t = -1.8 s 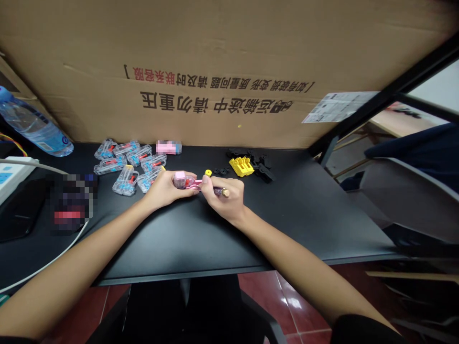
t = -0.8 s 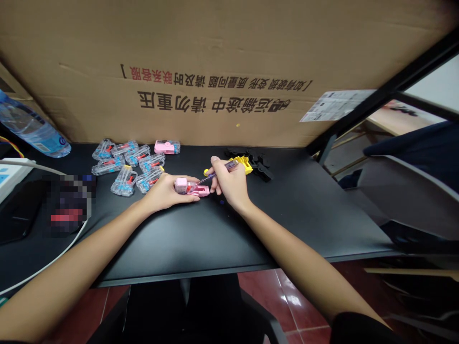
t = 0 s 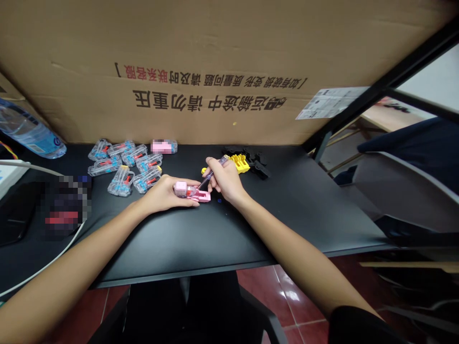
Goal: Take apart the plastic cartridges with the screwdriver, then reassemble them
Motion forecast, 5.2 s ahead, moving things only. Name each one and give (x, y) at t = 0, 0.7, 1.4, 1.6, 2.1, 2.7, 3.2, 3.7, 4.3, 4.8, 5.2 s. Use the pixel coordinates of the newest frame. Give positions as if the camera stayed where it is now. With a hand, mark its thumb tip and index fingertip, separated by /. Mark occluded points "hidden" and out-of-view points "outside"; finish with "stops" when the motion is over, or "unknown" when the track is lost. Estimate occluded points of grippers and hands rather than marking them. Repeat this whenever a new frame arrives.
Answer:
purple-handled screwdriver: (212, 175) (203, 174) (204, 180) (205, 180) (215, 175) (204, 182) (204, 184) (213, 181) (212, 181) (222, 178) (222, 174)
clear cartridge with pink cap: (185, 190) (182, 184) (183, 185) (183, 185) (178, 179) (180, 180) (180, 179) stops
pink plastic cartridge cover: (202, 197) (198, 188) (198, 191) (198, 191) (193, 179) (191, 178) stops
small pink ring: hidden hidden hidden hidden (205, 181) hidden hidden (202, 186) (202, 186) (215, 183) (215, 178)
left hand: (198, 205)/(199, 186) (196, 196)/(195, 178) (195, 198)/(194, 174) (196, 198)/(197, 177) (190, 186)/(189, 169) (188, 182)/(190, 173) stops
right hand: (204, 157)/(205, 174) (199, 170)/(199, 179) (197, 182)/(191, 183) (197, 183)/(192, 184) (207, 180)/(211, 184) (194, 184)/(189, 180) (195, 186)/(193, 185) (201, 188)/(207, 189) (201, 188)/(206, 188) (217, 187)/(218, 186) (217, 181)/(219, 181)

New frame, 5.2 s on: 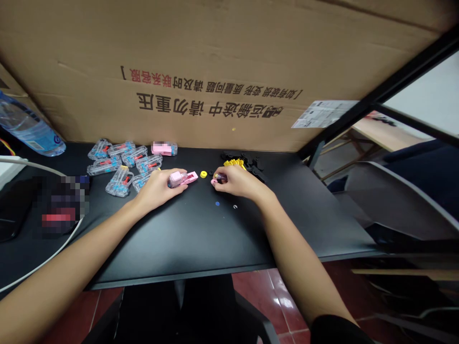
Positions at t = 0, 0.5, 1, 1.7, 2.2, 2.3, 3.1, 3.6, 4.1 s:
purple-handled screwdriver: (220, 178) (218, 174) (214, 177) (232, 164) (227, 174) (229, 172) (229, 172) (231, 173) (233, 171)
small yellow ring: (204, 174) (204, 174) (203, 172) (218, 165) stops
right hand: (215, 184)/(217, 184) (210, 178)/(208, 174) (212, 179)/(202, 171) (231, 166)/(220, 162) (222, 178)/(217, 181) (225, 176)/(218, 178) (227, 176)/(214, 178) (228, 178)/(227, 184) (231, 175)/(229, 180)

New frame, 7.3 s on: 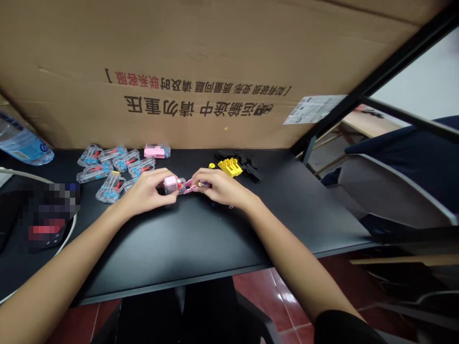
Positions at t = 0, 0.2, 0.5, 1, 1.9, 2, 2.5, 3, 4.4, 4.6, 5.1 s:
purple-handled screwdriver: (204, 184) (213, 174) (246, 167) (253, 163) (194, 195) (192, 198) (190, 194) (189, 198) (201, 181) (202, 181) (209, 174)
clear cartridge with pink cap: (174, 185) (170, 178) (174, 183) (175, 184) (170, 190) (169, 189) (170, 185) (168, 184) (172, 158) stops
clear cartridge with pink cap and cover: (157, 152) (157, 152) (157, 152) (157, 152) (157, 152) (157, 152) (158, 152) (175, 149) (177, 180) (182, 181) (181, 173)
pink plastic cartridge cover: (191, 186) (198, 175) (242, 179) stops
left hand: (177, 189)/(177, 187) (174, 184)/(174, 178) (178, 188)/(179, 177) (178, 189)/(180, 173) (173, 181)/(177, 173) (169, 176)/(169, 165) (160, 157)/(159, 149) (178, 153)/(177, 141) (183, 186)/(180, 160) (186, 188)/(181, 159) (168, 167)/(175, 158)
right hand: (194, 188)/(192, 191) (203, 176)/(203, 176) (238, 176)/(241, 172) (240, 171)/(248, 164) (183, 199)/(177, 191) (182, 200)/(172, 191) (184, 198)/(174, 188) (183, 199)/(170, 188) (186, 179)/(182, 179) (182, 181)/(183, 175) (187, 174)/(188, 158)

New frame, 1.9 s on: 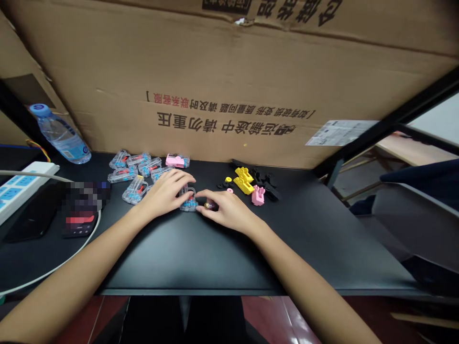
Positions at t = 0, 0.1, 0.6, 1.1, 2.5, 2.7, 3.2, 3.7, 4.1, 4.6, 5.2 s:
purple-handled screwdriver: (210, 205) (207, 209) (206, 204) (204, 208) (219, 193) (219, 193) (227, 187) (224, 201) (228, 201) (224, 197) (239, 193)
clear cartridge with pink cap: (187, 198) (186, 197) (188, 194) (186, 193) (192, 169) stops
clear cartridge with pink cap and cover: (177, 161) (177, 161) (178, 161) (194, 160) (195, 189) (200, 191) (201, 183) (199, 198) (197, 192) (194, 191) (197, 205)
left hand: (192, 190)/(195, 182) (188, 184)/(188, 174) (180, 165)/(179, 158) (198, 164)/(197, 153) (201, 195)/(200, 171) (203, 197)/(201, 170) (190, 176)/(196, 168) (200, 205)/(206, 191) (202, 202)/(198, 194) (204, 201)/(201, 190) (205, 217)/(203, 201)
right hand: (199, 208)/(194, 199) (198, 209)/(189, 199) (199, 207)/(190, 196) (198, 208)/(187, 196) (204, 189)/(199, 189) (201, 190)/(201, 185) (207, 185)/(207, 169) (206, 188)/(200, 192) (209, 182)/(202, 193) (203, 191)/(198, 197) (235, 172)/(218, 191)

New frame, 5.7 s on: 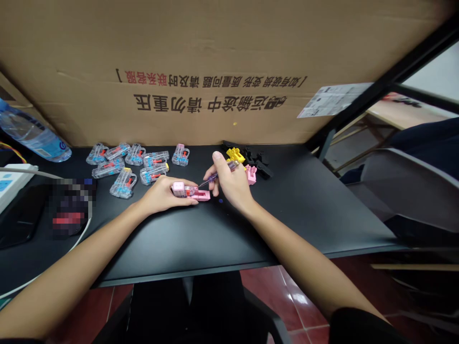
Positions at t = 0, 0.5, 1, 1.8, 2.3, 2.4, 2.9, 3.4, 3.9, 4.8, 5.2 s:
purple-handled screwdriver: (218, 174) (218, 177) (214, 169) (216, 172) (212, 181) (211, 185) (211, 176) (217, 174) (216, 174) (217, 172) (216, 176)
clear cartridge with pink cap and cover: (188, 191) (190, 192) (190, 192) (186, 184) (183, 180) (183, 180) (183, 179) (183, 178) (186, 184) (188, 188) (188, 188)
small pink ring: hidden hidden hidden hidden hidden hidden hidden (201, 170) (205, 177) stops
left hand: (197, 204)/(197, 189) (198, 202)/(198, 188) (199, 203)/(200, 188) (195, 191)/(194, 182) (195, 189)/(191, 177) (195, 189)/(190, 177) (193, 187)/(189, 175) (191, 186)/(189, 175) (192, 193)/(193, 175) (193, 197)/(197, 177) (194, 197)/(197, 176)
right hand: (213, 150)/(203, 178) (206, 155)/(204, 182) (202, 152)/(203, 177) (201, 156)/(202, 181) (197, 169)/(202, 192) (196, 173)/(202, 194) (199, 173)/(198, 179) (201, 172)/(203, 174) (204, 177)/(202, 178) (210, 175)/(210, 179) (205, 180)/(207, 177)

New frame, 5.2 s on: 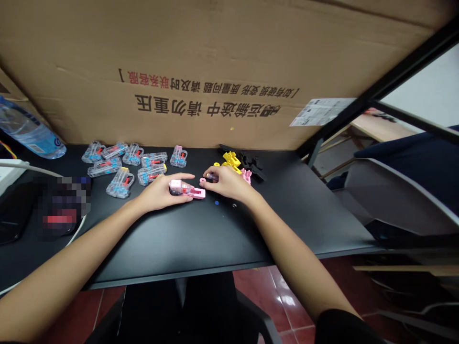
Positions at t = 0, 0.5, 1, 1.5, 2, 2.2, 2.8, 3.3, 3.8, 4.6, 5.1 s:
purple-handled screwdriver: (212, 178) (235, 165) (224, 171) (226, 168) (225, 170) (225, 171) (246, 154) (201, 185) (204, 183) (207, 183) (208, 181)
small pink ring: (203, 181) (228, 170) (218, 174) (217, 174) (218, 175) (217, 175) (218, 175) hidden hidden hidden hidden
left hand: (191, 198)/(194, 178) (190, 198)/(194, 179) (190, 198)/(194, 179) (190, 198)/(194, 179) (190, 198)/(195, 179) (191, 198)/(194, 179) (188, 188)/(187, 176) (188, 193)/(188, 179) (186, 190)/(185, 185) (181, 191)/(182, 188) (179, 189)/(177, 188)
right hand: (202, 181)/(204, 178) (223, 173)/(227, 174) (219, 176)/(223, 177) (219, 173)/(227, 178) (219, 176)/(227, 180) (219, 175)/(227, 180) (233, 151)/(227, 155) (192, 188)/(190, 190) (197, 187)/(194, 188) (195, 184)/(193, 187) (194, 182)/(196, 185)

